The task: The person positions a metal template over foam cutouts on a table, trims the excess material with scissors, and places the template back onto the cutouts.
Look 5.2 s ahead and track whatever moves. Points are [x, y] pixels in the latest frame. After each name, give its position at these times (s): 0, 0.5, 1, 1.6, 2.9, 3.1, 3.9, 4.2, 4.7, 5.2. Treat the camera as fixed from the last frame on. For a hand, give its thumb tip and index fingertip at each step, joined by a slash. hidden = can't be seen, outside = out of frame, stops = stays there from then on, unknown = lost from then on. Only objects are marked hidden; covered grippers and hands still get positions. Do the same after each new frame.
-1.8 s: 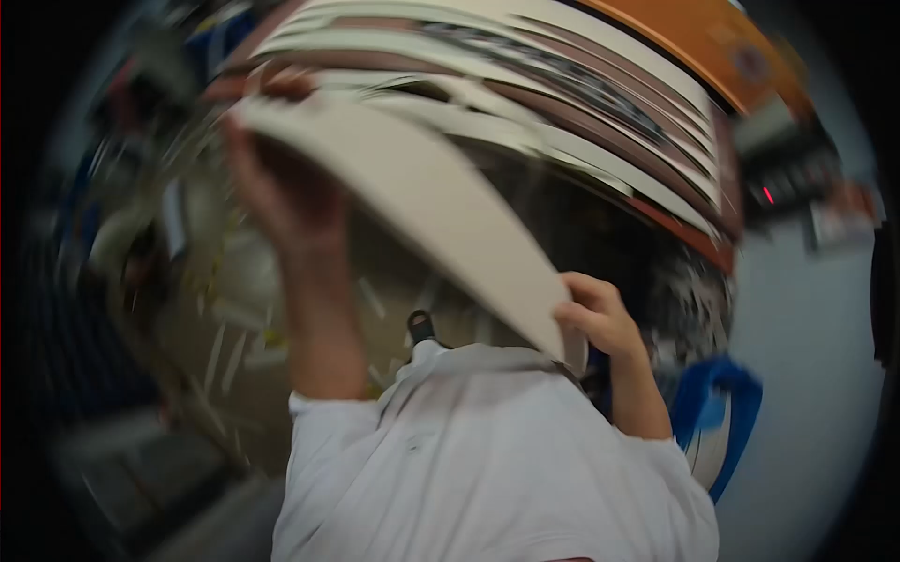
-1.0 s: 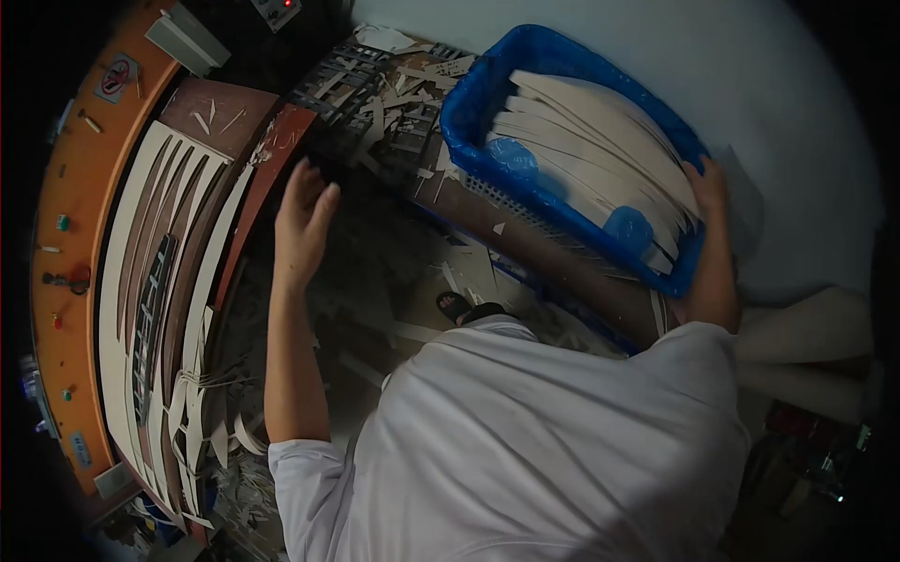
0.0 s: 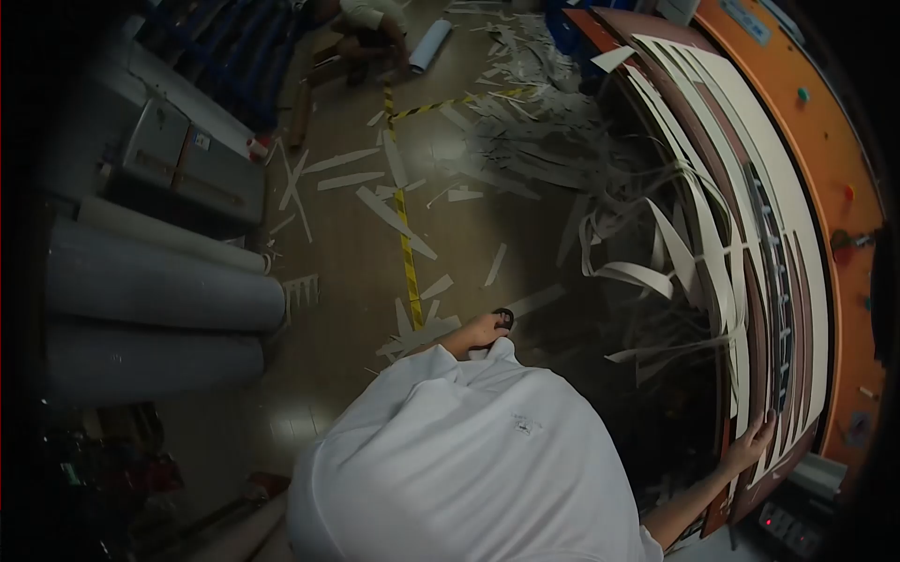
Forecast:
ladder-shaped metal cutting template: [775, 281] [780, 259] [771, 257] [755, 280] [745, 164] [742, 162] [741, 176] stops
left hand: [507, 332]/[502, 327] [449, 290]/[443, 293] [478, 252]/[470, 253] [630, 90]/[630, 90] [693, 57]/[692, 51] [693, 57]/[693, 51] [711, 72]/[713, 52] stops
right hand: [762, 419]/[774, 410] [774, 302]/[793, 305] [781, 287]/[800, 285] [776, 310]/[797, 304] [761, 143]/[778, 147] [760, 140]/[778, 144] [800, 234]/[805, 241] [796, 227]/[801, 232] stops

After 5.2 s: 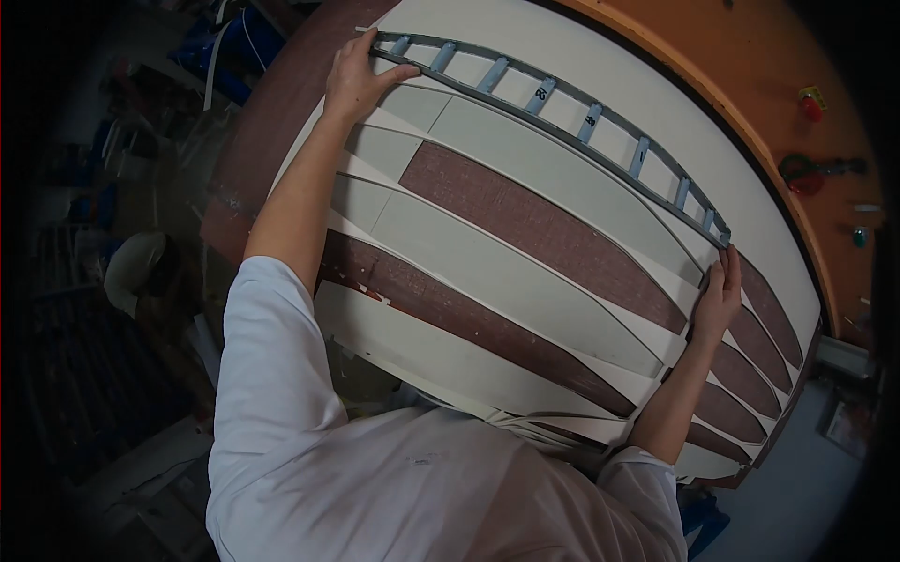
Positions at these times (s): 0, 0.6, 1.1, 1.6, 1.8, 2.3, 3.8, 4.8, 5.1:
ladder-shaped metal cutting template: [574, 115] [570, 113] [599, 128] [616, 144] [608, 138] [583, 122] [547, 150] hidden hidden
left hand: [414, 73]/[372, 30] [414, 71]/[373, 29] [411, 69]/[375, 28] [399, 65]/[375, 28] [404, 66]/[376, 28] [412, 72]/[373, 31] outside outside outside
right hand: [719, 263]/[730, 245] [720, 266]/[729, 246] [734, 278]/[743, 260] [728, 281]/[738, 261] [727, 278]/[735, 256] [724, 271]/[730, 245] [688, 330]/[704, 297] [341, 399]/[346, 389] [306, 368]/[309, 359]

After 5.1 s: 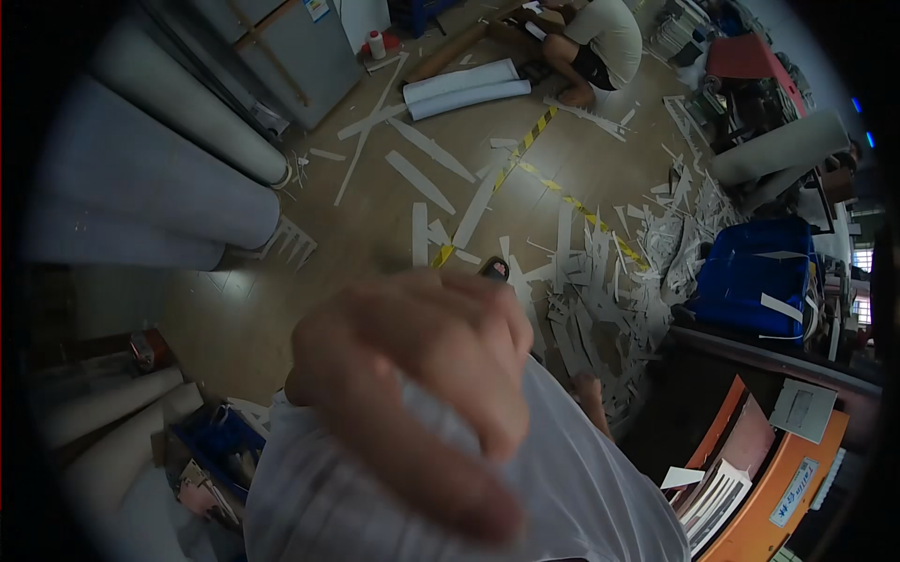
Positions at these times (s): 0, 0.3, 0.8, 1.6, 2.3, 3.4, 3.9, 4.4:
left hand: [493, 438]/[538, 448] [453, 191]/[455, 180] [404, 208]/[410, 213] [407, 78]/[406, 86] [454, 17]/[451, 22] [426, 34]/[420, 42] [440, 20]/[437, 26] [441, 18]/[437, 24]
right hand: [571, 370]/[573, 367] [609, 224]/[607, 223] [592, 216]/[591, 221] [549, 125]/[550, 131] [546, 52]/[544, 58] [533, 49]/[531, 55] [530, 38]/[527, 44] [530, 39]/[529, 45]

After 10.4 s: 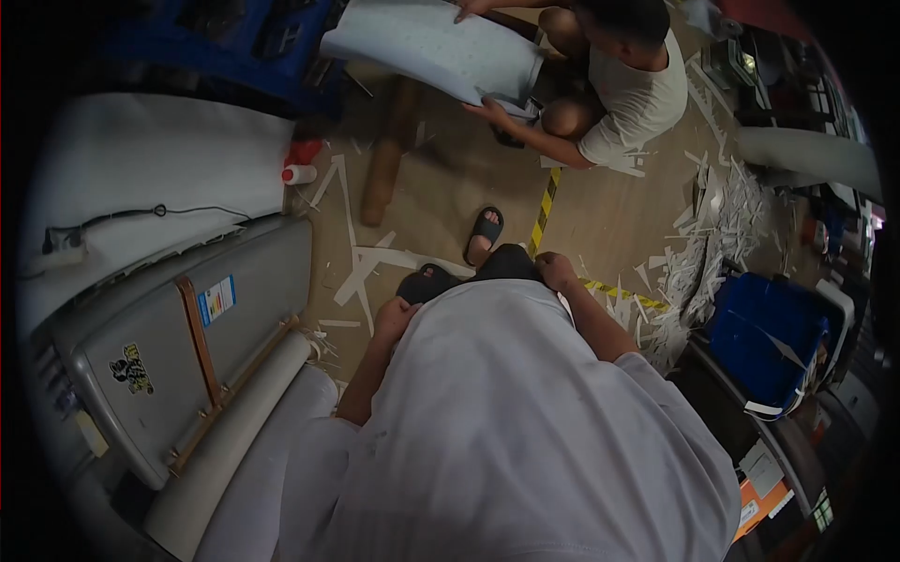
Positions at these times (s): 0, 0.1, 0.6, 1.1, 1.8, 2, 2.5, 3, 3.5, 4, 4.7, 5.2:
white triangular paper piece: hidden hidden hidden hidden hidden hidden hidden [454, 40] [436, 56] [439, 57] [449, 39] [442, 49]
left hand: [418, 306]/[407, 311] [414, 283]/[402, 290] [385, 184]/[372, 192] [366, 135]/[356, 145] [407, 99]/[403, 100] [419, 88]/[416, 91] [398, 78]/[397, 71] [406, 81]/[402, 73] [423, 81]/[419, 76] [426, 84]/[421, 80] [410, 88]/[404, 85] [416, 85]/[411, 82]
right hand: [538, 261]/[537, 260] [537, 249]/[536, 248] [493, 134]/[496, 136] [450, 78]/[452, 80] [434, 97]/[436, 93] [466, 80]/[469, 75] [503, 57]/[508, 53] [484, 49]/[487, 42] [461, 73]/[457, 75] [456, 75]/[452, 75] [461, 43]/[459, 44] [457, 62]/[455, 62]

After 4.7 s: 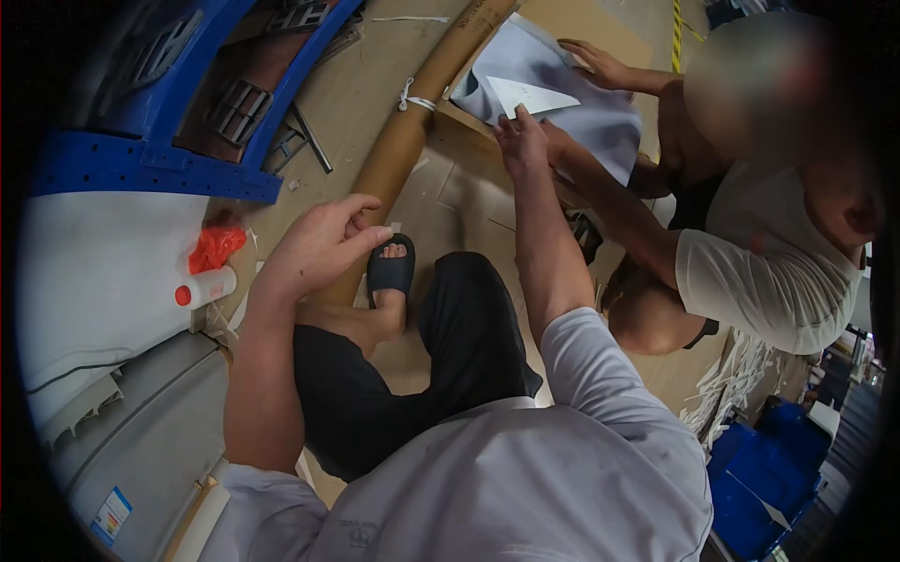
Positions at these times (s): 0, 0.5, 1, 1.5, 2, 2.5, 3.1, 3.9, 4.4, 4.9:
white triangular paper piece: [526, 97] [502, 123] [480, 149] [492, 148] [502, 155] [513, 148] [540, 92] stops
left hand: [386, 233]/[375, 209] [406, 228]/[393, 202] [410, 235]/[396, 208] [415, 236]/[400, 208] [412, 238]/[398, 209] [412, 239]/[397, 210] [411, 237]/[397, 209] [424, 230]/[409, 203] [419, 225]/[406, 198] [446, 270]/[427, 267]
right hand: [520, 107]/[514, 108] [507, 150]/[498, 145] [496, 187]/[489, 182] [507, 188]/[501, 181] [515, 198]/[517, 182] [530, 189]/[532, 175] [516, 211]/[511, 205] [479, 227]/[478, 226] [461, 228]/[461, 225] [443, 297]/[450, 296]

